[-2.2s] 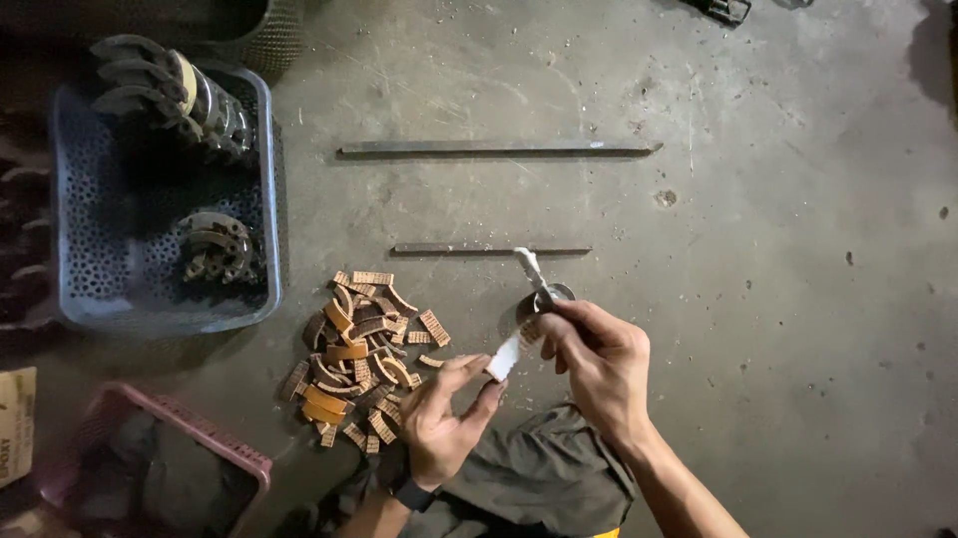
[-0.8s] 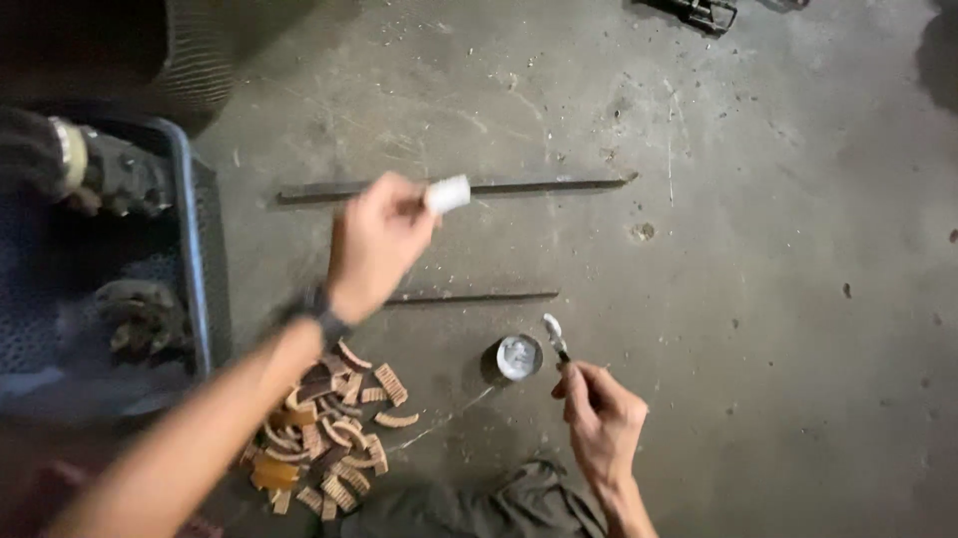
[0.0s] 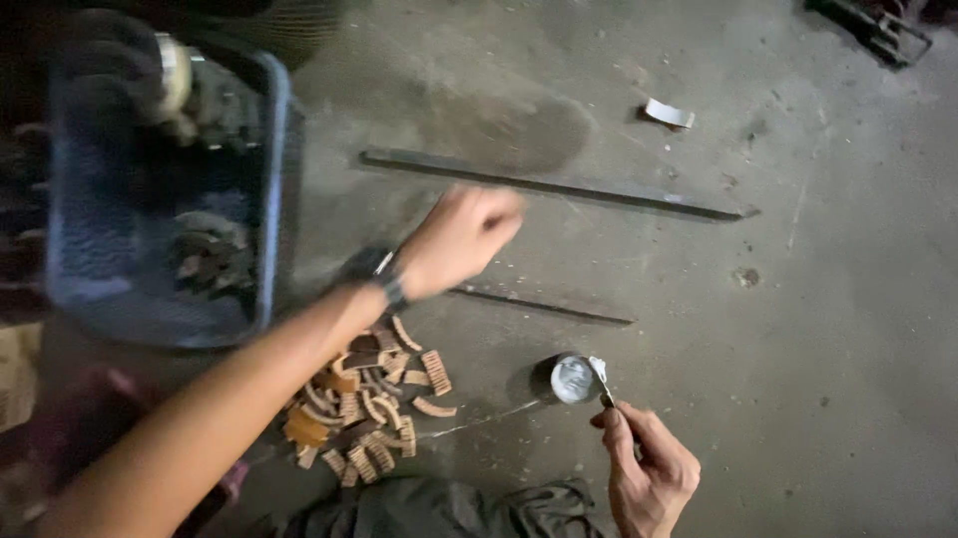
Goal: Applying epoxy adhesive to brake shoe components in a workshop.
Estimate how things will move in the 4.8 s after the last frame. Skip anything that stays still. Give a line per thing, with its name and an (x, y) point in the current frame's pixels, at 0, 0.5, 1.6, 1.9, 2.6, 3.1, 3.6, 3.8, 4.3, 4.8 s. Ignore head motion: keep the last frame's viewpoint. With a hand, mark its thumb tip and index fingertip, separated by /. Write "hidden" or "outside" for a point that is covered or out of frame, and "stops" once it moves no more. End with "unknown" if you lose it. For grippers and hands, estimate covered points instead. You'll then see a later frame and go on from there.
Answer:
metal epoxy spatula: (605, 389) (544, 441) (507, 446) (487, 463) (513, 424) (525, 399) (488, 453) (519, 436) (526, 438) (520, 415)
curved brake lining: hidden hidden (448, 457) (453, 461) (462, 506) (488, 471) (455, 443) (450, 436) (468, 448) (597, 133)
left hand: (514, 215)/(516, 213) (437, 366)/(437, 347) (450, 485)/(409, 476) (454, 487)/(420, 480) (457, 464)/(486, 435) (471, 496)/(456, 462) (446, 472)/(414, 462) (440, 465)/(410, 459) (452, 479)/(423, 469) (573, 140)/(571, 121)
right hand: (617, 412)/(612, 406) (545, 458)/(553, 438) (511, 470)/(506, 485) (511, 495)/(514, 486) (535, 471)/(529, 446) (527, 445)/(526, 425) (503, 469)/(492, 482) (529, 471)/(521, 466) (540, 466)/(543, 457) (536, 439)/(535, 439)

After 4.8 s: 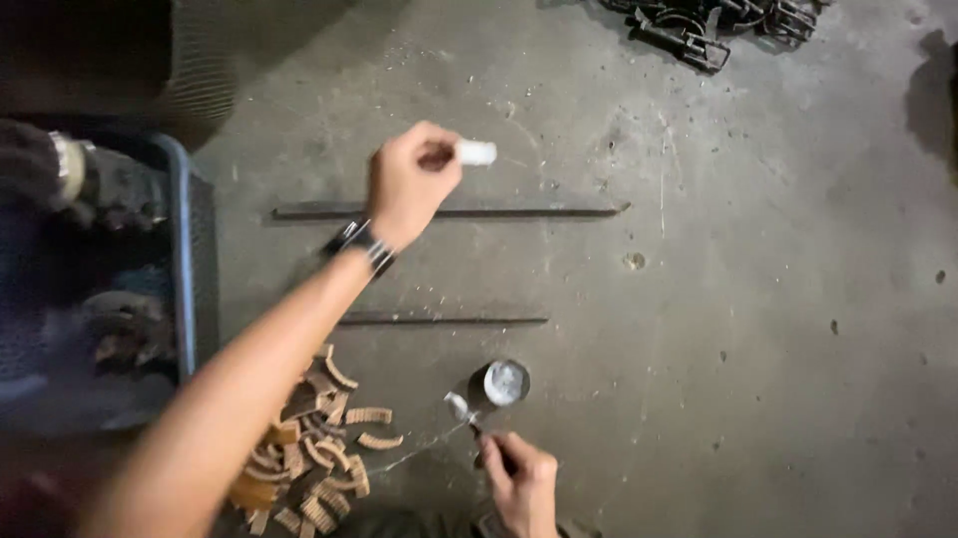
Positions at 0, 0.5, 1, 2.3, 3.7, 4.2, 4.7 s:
metal epoxy spatula: (470, 421) (499, 408) (481, 396) (482, 514) (494, 520) (521, 503) (544, 413)
curved brake lining: (473, 152) (554, 130) stops
curved metal brake shoe: (127, 308) (127, 308) (127, 308) (401, 512) outside outside (448, 536)
left hand: (459, 162)/(454, 146) (500, 132)/(501, 112) (51, 317)/(44, 317) outside/(424, 524) outside outside outside/(463, 521)
right hand: (488, 440)/(488, 441) (513, 427)/(506, 424) (494, 417)/(496, 400) (511, 530)/(511, 537) (515, 535)/(511, 519) (548, 510)/(547, 529) (561, 444)/(561, 424)

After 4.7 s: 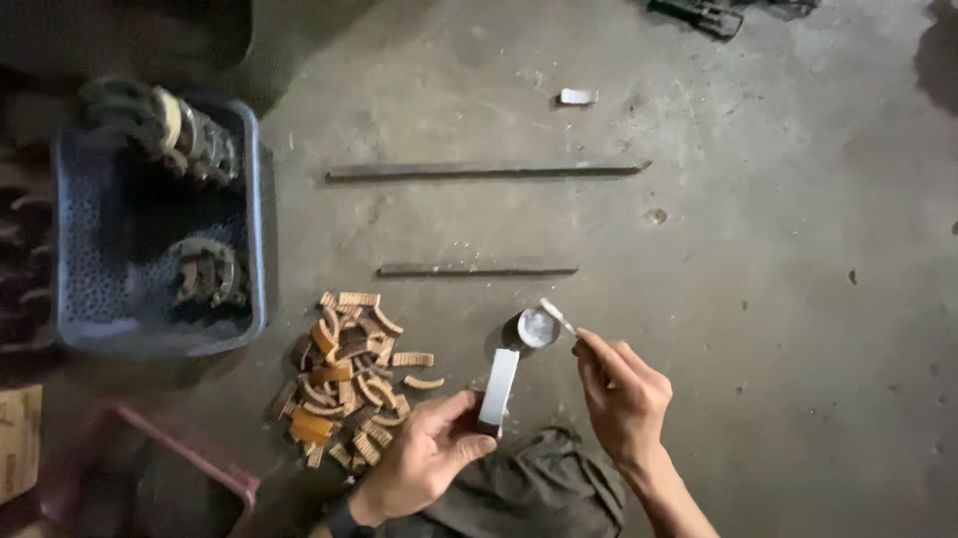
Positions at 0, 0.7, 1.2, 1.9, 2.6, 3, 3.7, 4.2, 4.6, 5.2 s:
metal epoxy spatula: (567, 324) (645, 337) (616, 324) (508, 355) (513, 388) (502, 398) (508, 416) (512, 419) (513, 433) (535, 408)
curved metal brake shoe: (498, 390) (592, 153) (601, 157) stops
curved metal brake shoe: (207, 251) (207, 251) (207, 251) (167, 249) (460, 371) (460, 388) (470, 401) (474, 402) (473, 398) (485, 434)
left hand: (494, 435)/(502, 408) (590, 184)/(577, 180) (502, 294)/(497, 285) (197, 244)/(189, 260) (470, 428)/(470, 399) (470, 445)/(471, 412) (473, 457)/(471, 433) (476, 456)/(474, 430) (478, 451)/(473, 437) (478, 470)/(474, 444)
right hand: (584, 350)/(583, 332) (642, 360)/(636, 354) (614, 349)/(609, 340) (517, 372)/(525, 355) (532, 396)/(525, 408) (522, 405)/(523, 418) (535, 427)/(536, 420) (533, 427)/(534, 438) (541, 447)/(536, 434) (554, 416)/(557, 430)

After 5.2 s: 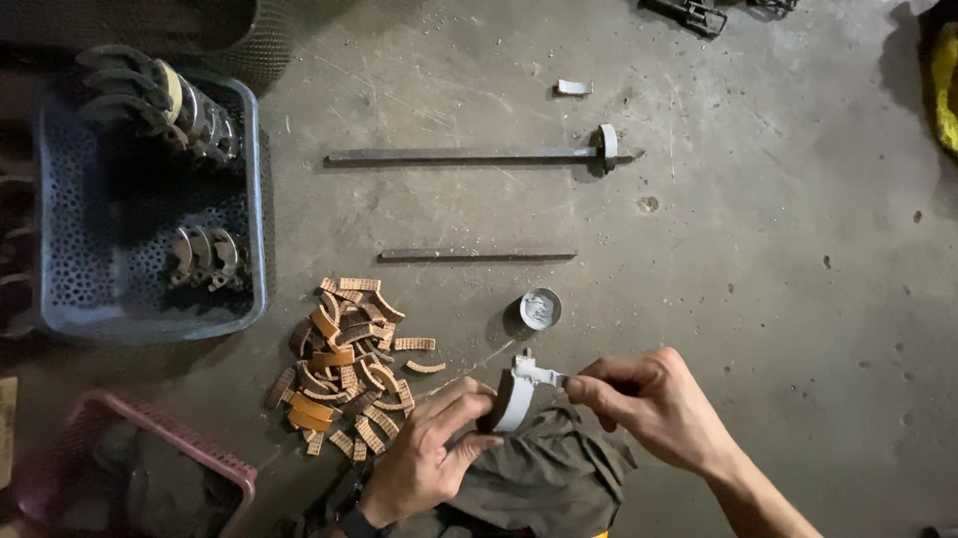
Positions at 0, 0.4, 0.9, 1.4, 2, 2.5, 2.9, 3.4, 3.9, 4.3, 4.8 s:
metal epoxy spatula: (555, 378) (651, 308) (631, 327) (621, 338) (539, 342) (502, 359) (510, 357) (488, 358) (502, 361) (504, 348) (516, 340)
curved metal brake shoe: (515, 396) (517, 368) (555, 167) (594, 146) (601, 149) stops
left hand: (502, 436)/(496, 413) (505, 419)/(511, 400) (541, 201)/(538, 208) (580, 179)/(574, 173) (302, 321)/(298, 316) (383, 345)/(380, 336) (362, 350)/(362, 330) (449, 371)/(424, 353) (458, 381)/(435, 369) (457, 375)/(443, 352) (449, 375)/(436, 353)
right hand: (575, 384)/(576, 400) (656, 331)/(634, 348) (638, 343)/(616, 349) (629, 353)/(611, 357) (554, 362)/(552, 366) (517, 375)/(520, 367) (524, 371)/(518, 377) (507, 371)/(498, 385) (522, 370)/(527, 394) (515, 369)/(520, 351) (530, 355)/(537, 341)

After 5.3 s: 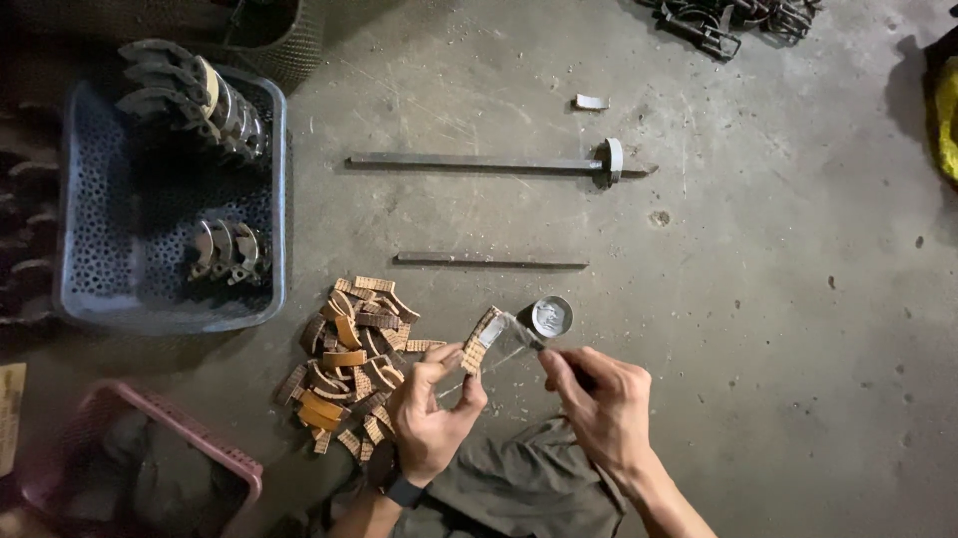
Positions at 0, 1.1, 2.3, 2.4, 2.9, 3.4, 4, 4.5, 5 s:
metal epoxy spatula: (533, 342) (568, 321) (509, 354) (521, 343) (526, 342) (579, 316) (524, 416) (578, 367) (584, 328)
curved brake lining: (482, 339) (491, 343) (481, 335) (478, 332) (493, 341) (485, 324) (599, 87) (601, 102) (601, 102)
left hand: (478, 376)/(453, 369) (469, 367)/(465, 341) (473, 374)/(451, 364) (471, 372)/(448, 361) (484, 378)/(460, 370) (468, 355)/(455, 336) (580, 101)/(578, 91) (546, 177)/(523, 176) (550, 349)/(553, 282)
right hand: (546, 359)/(544, 355) (577, 347)/(570, 344) (526, 363)/(523, 379) (539, 358)/(538, 374) (539, 352)/(536, 354) (591, 336)/(580, 349) (546, 424)/(547, 428) (596, 386)/(596, 375) (607, 338)/(609, 336)

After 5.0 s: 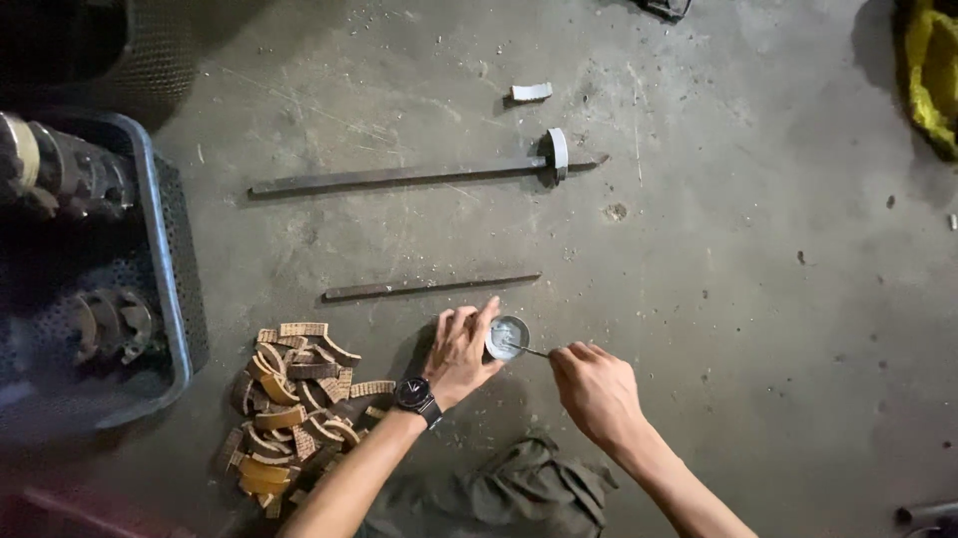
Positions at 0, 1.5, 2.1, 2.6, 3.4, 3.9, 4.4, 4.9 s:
metal epoxy spatula: (531, 351) (518, 347) (519, 348) (513, 349) (513, 347) (510, 355) (503, 395) (470, 404)
curved brake lining: hidden hidden hidden hidden (223, 372) (228, 375) (396, 394) (418, 408)
left hand: (502, 369)/(496, 299) (244, 392)/(232, 378) (369, 336)/(371, 330) (300, 403)/(290, 385) (273, 405)/(265, 394) (231, 395)/(210, 388) (396, 437)/(363, 421) (424, 447)/(385, 447)
right hand: (556, 362)/(559, 358) (532, 367)/(543, 351) (532, 366)/(543, 348) (525, 371)/(538, 350) (523, 369)/(535, 348) (520, 377)/(531, 355) (528, 416)/(507, 422) (487, 423)/(487, 439)

